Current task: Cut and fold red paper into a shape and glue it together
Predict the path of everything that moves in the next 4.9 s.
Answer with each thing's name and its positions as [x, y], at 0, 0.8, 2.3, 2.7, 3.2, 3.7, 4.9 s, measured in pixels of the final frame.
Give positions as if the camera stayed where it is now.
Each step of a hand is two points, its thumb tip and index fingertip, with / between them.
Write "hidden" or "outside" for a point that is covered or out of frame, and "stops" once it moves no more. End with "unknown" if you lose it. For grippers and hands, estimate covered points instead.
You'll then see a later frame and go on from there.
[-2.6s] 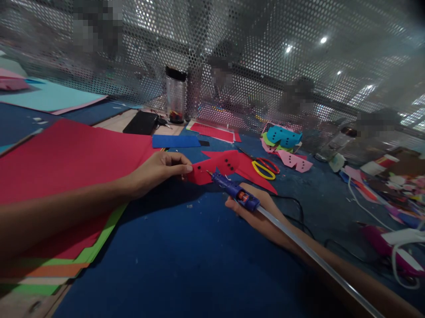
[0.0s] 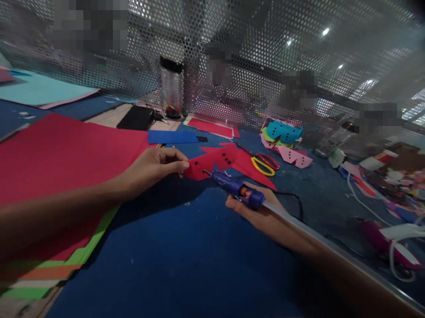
blue hot glue gun with long glue stick: [240, 190] [233, 194] [233, 194] [233, 195] [233, 196] stops

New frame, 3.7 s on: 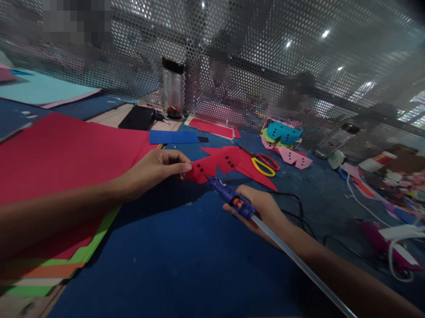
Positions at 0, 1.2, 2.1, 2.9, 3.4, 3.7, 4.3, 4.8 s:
red paper glasses with black dots: [213, 163] [213, 163] [211, 156] [199, 141] [201, 142] [202, 142] [202, 142] [209, 155]
blue hot glue gun with long glue stick: [233, 198] [233, 199] [240, 189] [236, 188] [234, 187] [234, 187] [236, 187] [238, 190]
left hand: [194, 167]/[190, 172] [193, 167]/[189, 171] [191, 160]/[186, 166] [182, 148]/[178, 154] [183, 150]/[179, 155] [183, 150]/[180, 155] [183, 151]/[181, 155] [191, 159]/[186, 165]
right hand: [227, 208]/[236, 207] [231, 209]/[237, 209] [228, 201]/[233, 204] stops

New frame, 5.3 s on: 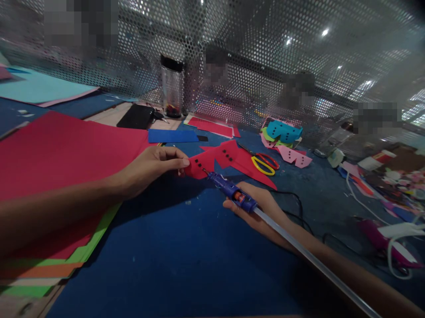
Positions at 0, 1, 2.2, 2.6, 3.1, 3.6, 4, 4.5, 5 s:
red paper glasses with black dots: [212, 158] [211, 157] [213, 159] [209, 154] [207, 149] [201, 139] [197, 135] [195, 132] [206, 145]
blue hot glue gun with long glue stick: [234, 193] [234, 192] [234, 192] [244, 187] [254, 175] [277, 168] [307, 178] [298, 185] [298, 186]
left hand: [192, 163]/[186, 169] [191, 161]/[186, 168] [191, 163]/[187, 169] [190, 160]/[186, 164] [190, 156]/[184, 159] [181, 148]/[177, 150] [176, 145]/[172, 145] [173, 144]/[169, 144] [181, 155]/[179, 155]
right hand: [225, 205]/[233, 204] [225, 205]/[234, 204] [225, 206]/[233, 204] [231, 195]/[237, 193] [246, 181]/[248, 175] [276, 178]/[278, 166] [303, 187]/[309, 176] [299, 192]/[303, 185] [304, 190]/[309, 178]

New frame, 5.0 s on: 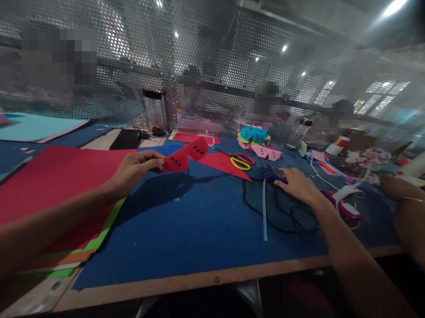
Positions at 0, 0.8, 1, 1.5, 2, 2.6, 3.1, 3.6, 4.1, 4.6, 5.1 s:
red paper glasses with black dots: [186, 153] [201, 179] [202, 181] [201, 182] [200, 185] [196, 187] [194, 187] [189, 190] [189, 192] [187, 196] [195, 191]
left hand: [166, 163]/[165, 164] [176, 177]/[177, 180] [178, 179]/[178, 182] [178, 180]/[179, 183] [176, 179]/[176, 182] [173, 177]/[174, 181] [172, 176]/[173, 179] [172, 176]/[176, 178] [175, 177]/[182, 178] [189, 183]/[191, 177] [203, 191]/[203, 192]
right hand: [276, 178]/[280, 168] [224, 166]/[215, 166] [226, 167]/[218, 164] [227, 166]/[224, 157] [223, 173]/[218, 171] [218, 182]/[215, 180] [221, 181]/[217, 182] [220, 185]/[213, 187] [217, 189]/[207, 189] [213, 189]/[206, 187] [214, 187]/[208, 183]

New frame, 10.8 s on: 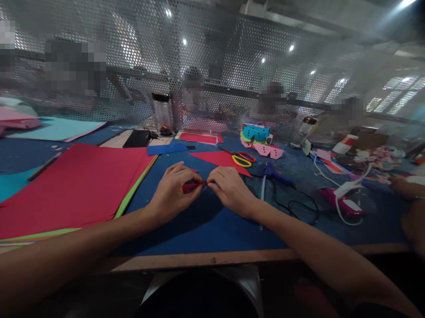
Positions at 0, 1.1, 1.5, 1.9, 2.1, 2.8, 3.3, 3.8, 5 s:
red paper glasses with black dots: [190, 187] [189, 188] [183, 184] [181, 187] [182, 192] [183, 196] [179, 207] [170, 219] [170, 223]
left hand: [202, 184]/[203, 186] [204, 185]/[202, 185] [185, 159]/[186, 160] [186, 162]/[184, 163] [186, 163]/[184, 164] [188, 172]/[185, 174] [195, 175]/[191, 175] [201, 180]/[198, 181] [203, 178]/[205, 179]

